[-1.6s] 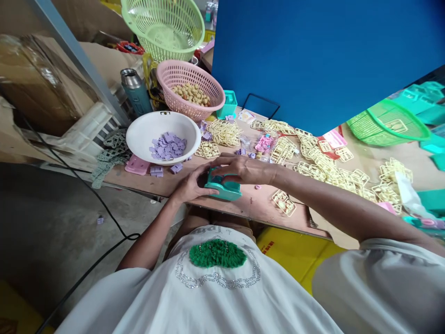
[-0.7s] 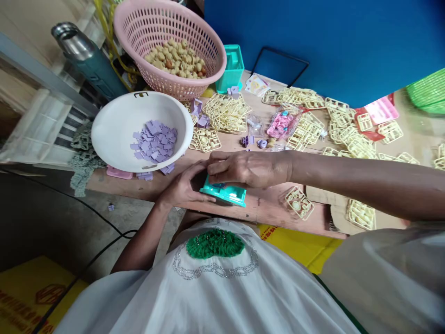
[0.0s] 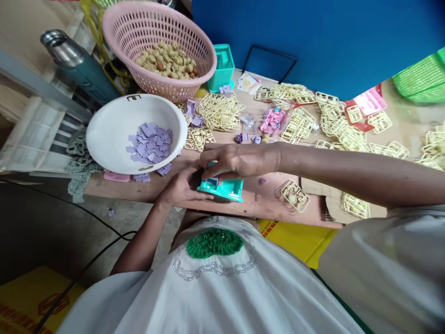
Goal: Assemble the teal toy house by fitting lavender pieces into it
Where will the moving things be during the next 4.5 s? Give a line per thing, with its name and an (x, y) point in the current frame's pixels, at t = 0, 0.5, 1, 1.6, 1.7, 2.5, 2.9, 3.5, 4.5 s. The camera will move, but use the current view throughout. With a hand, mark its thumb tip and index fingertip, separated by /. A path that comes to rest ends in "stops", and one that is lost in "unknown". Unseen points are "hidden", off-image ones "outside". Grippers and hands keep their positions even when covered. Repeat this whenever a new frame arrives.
teal toy house: (221, 186) (228, 181) (229, 180) (231, 193) (230, 192) (229, 191) (230, 188) (222, 175) (214, 167)
small lavender piece: (213, 180) (219, 176) (218, 180) (225, 202) (225, 204) (227, 207) (231, 204) (225, 192) (210, 180)
left hand: (213, 200)/(210, 164) (219, 197)/(211, 160) (221, 199)/(210, 162) unknown
right hand: (212, 184)/(205, 185) (217, 181)/(213, 170) (232, 181)/(233, 150) (231, 208)/(227, 203) (231, 206)/(226, 204) (234, 203)/(228, 198) (232, 206)/(234, 197) (223, 198)/(218, 189) (217, 188)/(211, 179)

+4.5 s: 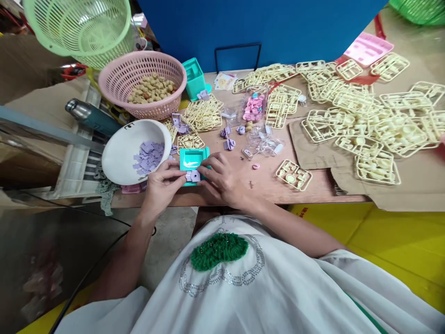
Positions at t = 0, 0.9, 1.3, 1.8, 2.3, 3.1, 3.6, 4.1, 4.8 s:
teal toy house: (194, 165) (197, 174) (195, 173) (193, 174) (196, 172) (196, 176) (195, 175) (193, 175) (202, 172)
small lavender piece: (193, 176) (212, 177) (211, 178) (207, 178) (209, 180) (220, 172) (230, 173) (230, 169) (230, 162)
left hand: (190, 176)/(189, 175) (208, 186)/(199, 175) (211, 186)/(208, 180) (209, 186)/(206, 183) (201, 188)/(203, 182) (195, 186)/(198, 186) (199, 190)/(191, 180) (204, 191)/(191, 176) (204, 186)/(195, 174)
right hand: (198, 182)/(194, 175) (213, 184)/(209, 173) (214, 185)/(205, 173) (212, 185)/(199, 173) (214, 187)/(204, 175) (220, 182)/(219, 169) (232, 177)/(228, 171) (194, 180)/(194, 186) (228, 170)/(225, 162)

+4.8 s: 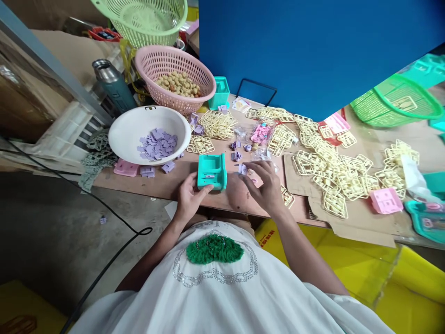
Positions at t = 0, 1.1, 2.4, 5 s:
teal toy house: (212, 172) (211, 171) (212, 171) (216, 181)
small lavender piece: (242, 169) (207, 176) (207, 175) hidden
left hand: (214, 184)/(203, 172) (213, 186)/(210, 178) (210, 184)/(211, 177) unknown
right hand: (239, 176)/(237, 168) (213, 180)/(205, 171) (214, 183)/(206, 174) (214, 181)/(203, 181)

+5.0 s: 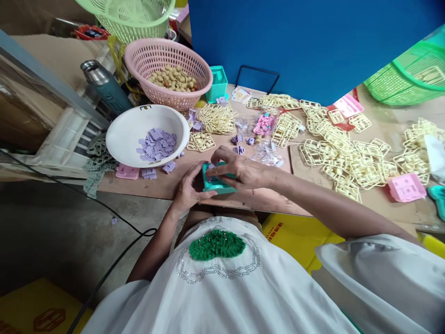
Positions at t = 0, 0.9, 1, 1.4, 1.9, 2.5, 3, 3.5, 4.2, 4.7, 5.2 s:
right hand: (216, 179)/(205, 180) (215, 182)/(205, 175) (214, 182)/(206, 176) (211, 178)/(206, 177) (213, 180)/(204, 176) (216, 180)/(207, 174) (216, 180)/(207, 173) (218, 179)/(206, 175) (221, 182)/(212, 165) (221, 181)/(213, 173) (224, 183)/(217, 174)

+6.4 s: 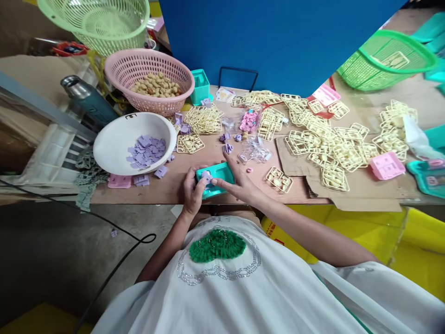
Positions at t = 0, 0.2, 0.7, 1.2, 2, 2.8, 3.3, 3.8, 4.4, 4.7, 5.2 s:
teal toy house: (216, 179) (218, 184) (221, 191) (221, 192) (222, 192) (222, 190) (222, 190) (223, 191) (226, 192) (225, 191) (225, 188)
small lavender piece: (207, 177) (209, 185) (215, 198) (217, 201) (215, 199) (215, 196) (216, 196) (216, 197) (220, 205) (220, 201) (220, 194)
left hand: (206, 178)/(206, 170) (209, 187)/(208, 173) (216, 204)/(211, 186) (216, 205)/(208, 190) (218, 205)/(212, 190) (215, 200)/(209, 190) (210, 193)/(208, 188) (213, 196)/(209, 190) (214, 194)/(213, 197) (220, 202)/(215, 191) (216, 189)/(212, 183)
right hand: (213, 181)/(219, 152) (213, 189)/(222, 153) (218, 205)/(227, 160) (220, 200)/(215, 201) (218, 199)/(229, 167) (219, 195)/(223, 177) (216, 194)/(227, 166) (223, 198)/(231, 165) (222, 200)/(223, 199) (224, 198)/(232, 165) (224, 189)/(231, 161)

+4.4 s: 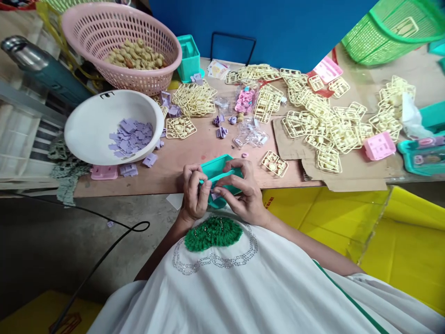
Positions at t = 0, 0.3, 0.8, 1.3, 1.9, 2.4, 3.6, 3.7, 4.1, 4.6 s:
teal toy house: (220, 179) (219, 178) (219, 174) (216, 160) (215, 158) (220, 164) (216, 163) (216, 165) stops
small lavender piece: (215, 193) (214, 189) (215, 181) (204, 154) (205, 151) (207, 163) (219, 180) (221, 178) hidden hidden
left hand: (207, 182)/(207, 185) (214, 190)/(209, 179) (210, 176)/(206, 170) (199, 147)/(201, 142) (207, 159)/(203, 148) (210, 171)/(200, 154) (219, 165)/(218, 143) (219, 165)/(217, 143) (223, 165)/(219, 143) (226, 168)/(222, 144)
right hand: (217, 188)/(217, 186) (218, 186)/(227, 150) (218, 176)/(225, 146) (218, 166)/(226, 137) (216, 170)/(203, 161) (224, 168)/(228, 145) (220, 184)/(220, 182) (221, 181)/(221, 183) (221, 173)/(225, 180) (226, 175)/(228, 183)

